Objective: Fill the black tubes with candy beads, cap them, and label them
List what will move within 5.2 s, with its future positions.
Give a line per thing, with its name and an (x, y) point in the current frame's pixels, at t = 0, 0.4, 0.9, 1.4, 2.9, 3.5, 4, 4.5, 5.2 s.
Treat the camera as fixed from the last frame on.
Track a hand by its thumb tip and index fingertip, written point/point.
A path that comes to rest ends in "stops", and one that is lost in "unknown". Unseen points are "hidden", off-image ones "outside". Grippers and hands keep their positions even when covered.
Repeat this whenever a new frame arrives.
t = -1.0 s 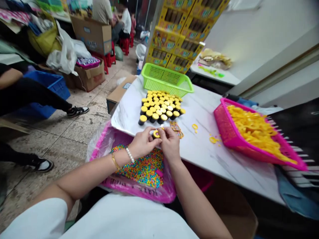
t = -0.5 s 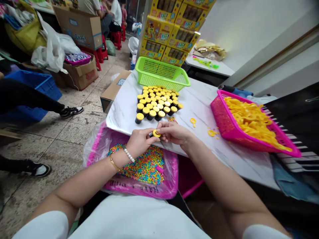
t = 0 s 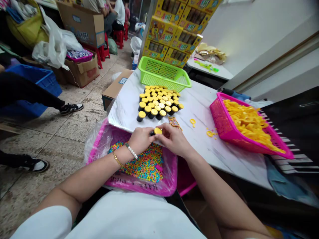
black tube with yellow cap: (157, 132) (159, 122) (158, 119) stops
black tube: hidden hidden hidden (130, 169) (157, 143) (155, 130) stops
yellow cap: (192, 121) (192, 121) (192, 121) (193, 132) (192, 146) (158, 129) stops
left hand: (157, 136)/(156, 134) (153, 136)/(151, 125) (112, 155)/(115, 158) (122, 155)/(121, 147) (154, 148)/(157, 141) (157, 134)/(157, 130) (157, 134)/(157, 131) (157, 134)/(158, 130) (159, 127)/(158, 132)
right hand: (155, 135)/(157, 131) (154, 122)/(159, 121) (190, 121)/(195, 118) (189, 133)/(193, 131) (186, 157)/(189, 147) (160, 127)/(160, 126) (159, 126)/(160, 127) (161, 126)/(160, 127) (160, 125)/(162, 128)

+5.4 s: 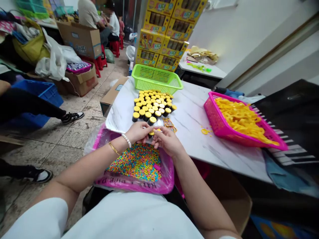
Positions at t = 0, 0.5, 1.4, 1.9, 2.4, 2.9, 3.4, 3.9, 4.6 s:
left hand: (154, 127)/(152, 132) (153, 130)/(153, 132) (155, 139)/(155, 136) (155, 130)/(156, 142) (155, 145)/(161, 143) (159, 143)/(156, 139) (151, 137)/(154, 133) (157, 138)/(157, 131) (149, 138)/(150, 134)
right hand: (153, 129)/(154, 129) (151, 130)/(156, 130) (150, 131)/(156, 132) (152, 131)/(157, 133) (153, 135)/(152, 133) (150, 136)/(153, 133) (151, 130)/(157, 134) (161, 126)/(158, 129) (149, 137)/(153, 133)

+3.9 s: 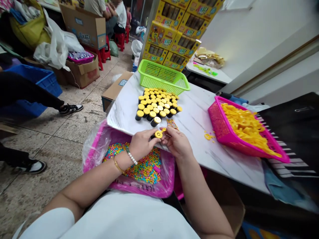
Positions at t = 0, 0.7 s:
left hand: (160, 139)/(160, 133) (151, 139)/(152, 135)
right hand: (165, 127)/(162, 130) (152, 138)/(156, 134)

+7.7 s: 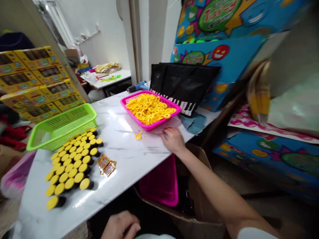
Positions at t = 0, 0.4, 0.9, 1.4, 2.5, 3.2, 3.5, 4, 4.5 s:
orange printed label sleeve: hidden hidden (98, 166) (107, 169) (107, 157) (91, 222) outside outside (66, 236)
right hand: (161, 134)/(161, 133) (122, 159)/(119, 154) (103, 166)/(102, 168) (112, 171)/(112, 172) (110, 156)/(108, 157) (92, 216)/(98, 204) outside outside (63, 237)/outside

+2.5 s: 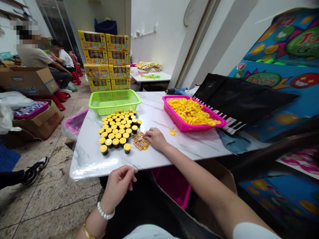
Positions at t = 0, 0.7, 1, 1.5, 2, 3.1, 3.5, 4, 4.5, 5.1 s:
black tube: (127, 149) (127, 149) (127, 149) (127, 149) (127, 149) (127, 149) (127, 149) (127, 159) (128, 160) (123, 168)
yellow cap: (127, 147) (127, 147) (127, 147) (127, 147) (127, 147) (127, 147) (127, 147) (131, 154) (129, 157) (124, 166)
orange printed label sleeve: (143, 137) (136, 175) (122, 177) (121, 175) (122, 174) (121, 175) (115, 171) (120, 164) (126, 163) (123, 170)
left hand: (136, 169)/(137, 174) (132, 169)/(133, 168) (110, 174)/(108, 168) (105, 177)/(107, 179) (104, 175)/(104, 175) (108, 176)/(107, 177) (106, 171)/(108, 173) (109, 163)/(110, 166) (109, 164)/(112, 163) (119, 172)/(119, 165)
right hand: (145, 137)/(144, 137) (136, 170)/(137, 166) (115, 174)/(120, 182) (112, 173)/(115, 182) (114, 173)/(115, 179) (113, 177)/(115, 185) (119, 158)/(124, 157) (125, 157)/(126, 152) (120, 163)/(124, 155) (122, 172)/(120, 163)

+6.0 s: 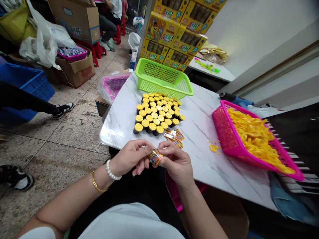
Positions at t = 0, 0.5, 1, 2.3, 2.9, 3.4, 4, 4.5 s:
black tube: (156, 157) (177, 104) (177, 85) stops
yellow cap: (160, 160) (187, 102) hidden hidden hidden hidden hidden hidden
black tube with yellow cap: (138, 129) (138, 129) (139, 128) (149, 140) (149, 140) (149, 140) (151, 146) (151, 148)
orange printed label sleeve: (155, 157) (175, 104) (177, 85) stops
orange printed label sleeve: hidden hidden hidden (158, 156) (148, 155) (141, 159) (138, 144) (140, 146)
left hand: (157, 145)/(153, 153) (140, 128)/(138, 127) (140, 126)/(131, 119) (151, 156)/(149, 154) (145, 158)/(146, 156) (143, 155)/(139, 157) (138, 143)/(132, 146) (139, 143)/(135, 147)
right hand: (159, 159)/(161, 153) (188, 97)/(185, 95) (193, 130)/(190, 132) (161, 151)/(158, 160) (151, 155)/(149, 163) (148, 151)/(148, 158) (155, 147)/(155, 138) (151, 148)/(157, 145)

